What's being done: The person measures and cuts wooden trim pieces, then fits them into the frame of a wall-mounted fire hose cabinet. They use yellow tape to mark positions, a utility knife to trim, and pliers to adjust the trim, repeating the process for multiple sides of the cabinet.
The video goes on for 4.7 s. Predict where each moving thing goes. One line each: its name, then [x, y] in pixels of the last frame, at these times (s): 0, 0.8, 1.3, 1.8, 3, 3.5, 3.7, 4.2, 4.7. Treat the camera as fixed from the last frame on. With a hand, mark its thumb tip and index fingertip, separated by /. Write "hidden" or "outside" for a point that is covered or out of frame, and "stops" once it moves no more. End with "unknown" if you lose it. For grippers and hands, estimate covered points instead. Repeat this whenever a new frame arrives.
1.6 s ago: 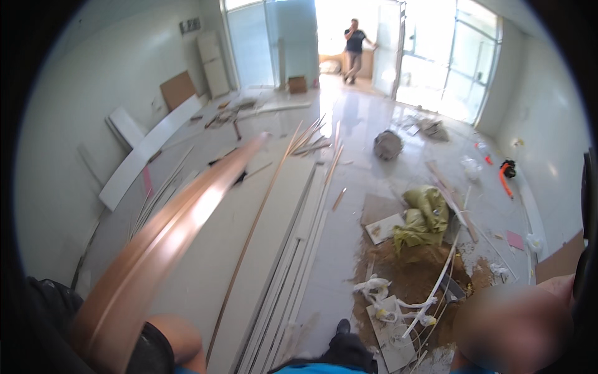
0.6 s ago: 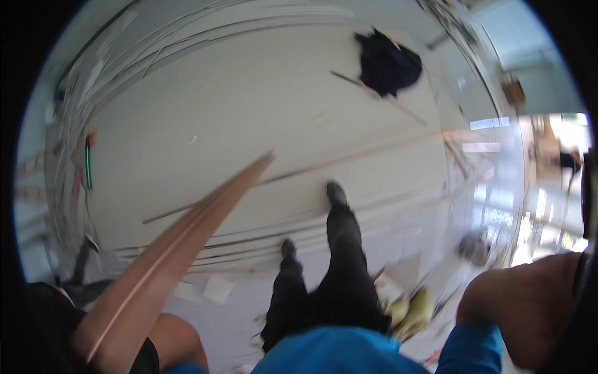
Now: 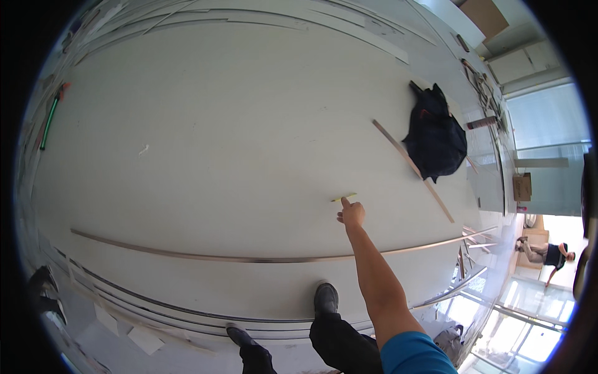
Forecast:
left hand: outside outside [67, 239]/[65, 234] unknown
right hand: [347, 200]/[348, 209] [421, 262]/[420, 265] outside outside unknown

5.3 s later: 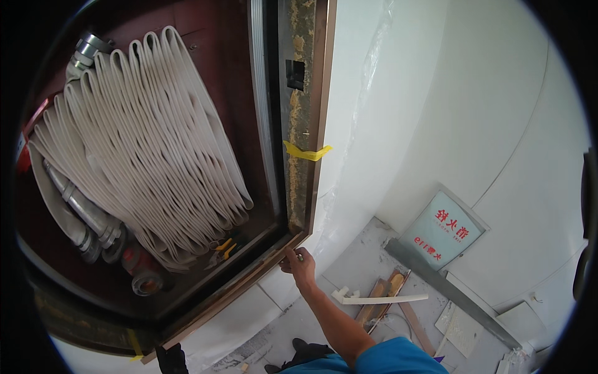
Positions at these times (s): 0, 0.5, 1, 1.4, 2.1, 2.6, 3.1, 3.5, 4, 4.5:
copper-colored trim strip: [234, 295] [229, 299] [224, 310] [209, 321] [207, 322] [211, 322] stops
left hand: [159, 347]/[160, 340] [167, 350]/[177, 360] [178, 347]/[191, 345] [182, 343]/[192, 342] [195, 343]/[194, 339] [199, 344]/[197, 340] [200, 345]/[198, 341] [201, 346]/[198, 342] [201, 345]/[199, 342] [190, 346]/[194, 340]
right hand: [288, 248]/[288, 254] [294, 248]/[297, 255] [306, 231]/[308, 238] [284, 258]/[279, 259] [169, 349]/[168, 347] [170, 352]/[167, 350] [171, 353]/[167, 350] [169, 352]/[166, 350] [170, 353]/[167, 351] [171, 349]/[171, 347]

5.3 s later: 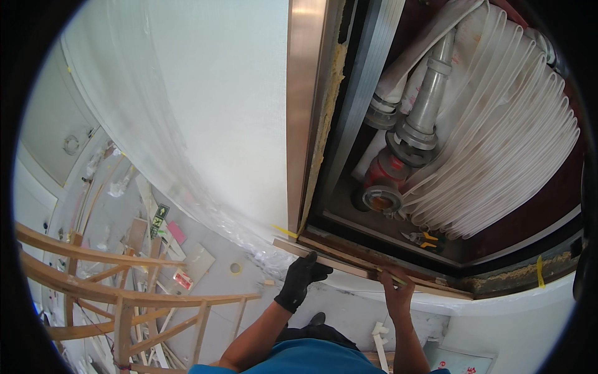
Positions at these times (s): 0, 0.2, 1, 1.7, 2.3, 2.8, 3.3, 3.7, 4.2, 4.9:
copper-colored trim strip: [367, 274] [356, 284] [319, 304] [303, 298] [265, 340] [259, 357] [291, 356] [299, 372] outside outside
slim yellow utility knife: [392, 277] [391, 289] hidden hidden hidden hidden hidden hidden hidden hidden
yellow-handled metal snips: [424, 240] [424, 240] [424, 240] [424, 240] [424, 240] [424, 240] [406, 234] [432, 237] [305, 352] outside
left hand: [313, 253]/[322, 261] [302, 264]/[311, 268] [250, 265]/[259, 269] [281, 272]/[280, 270] [275, 283]/[275, 277] [265, 318]/[270, 316] [298, 341]/[300, 340] [312, 342]/[310, 333] outside outside
right hand: [383, 275]/[382, 270] [381, 288]/[381, 283] [327, 370]/[324, 359] [360, 361]/[357, 357] [358, 357]/[358, 357] [368, 352]/[363, 347] [421, 239]/[419, 228] [443, 246]/[446, 236] [307, 373]/[307, 365] outside

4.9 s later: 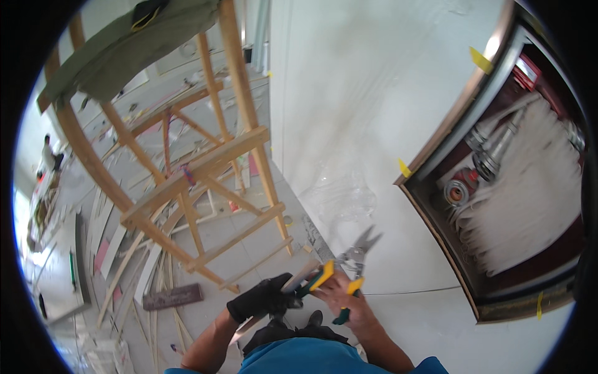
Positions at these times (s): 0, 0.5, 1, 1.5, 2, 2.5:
copper-colored trim strip: [260, 313] [240, 344] [235, 351] [227, 356] stops
yellow-handled metal snips: [346, 271] [322, 317] [308, 312] [295, 316] stops
left hand: [293, 297]/[301, 290] [281, 312]/[283, 302] [272, 315]/[269, 306] [265, 319]/[261, 310] stops
right hand: [339, 295]/[320, 268] [331, 335]/[320, 320] [315, 327]/[314, 311] [302, 329]/[305, 314] stops

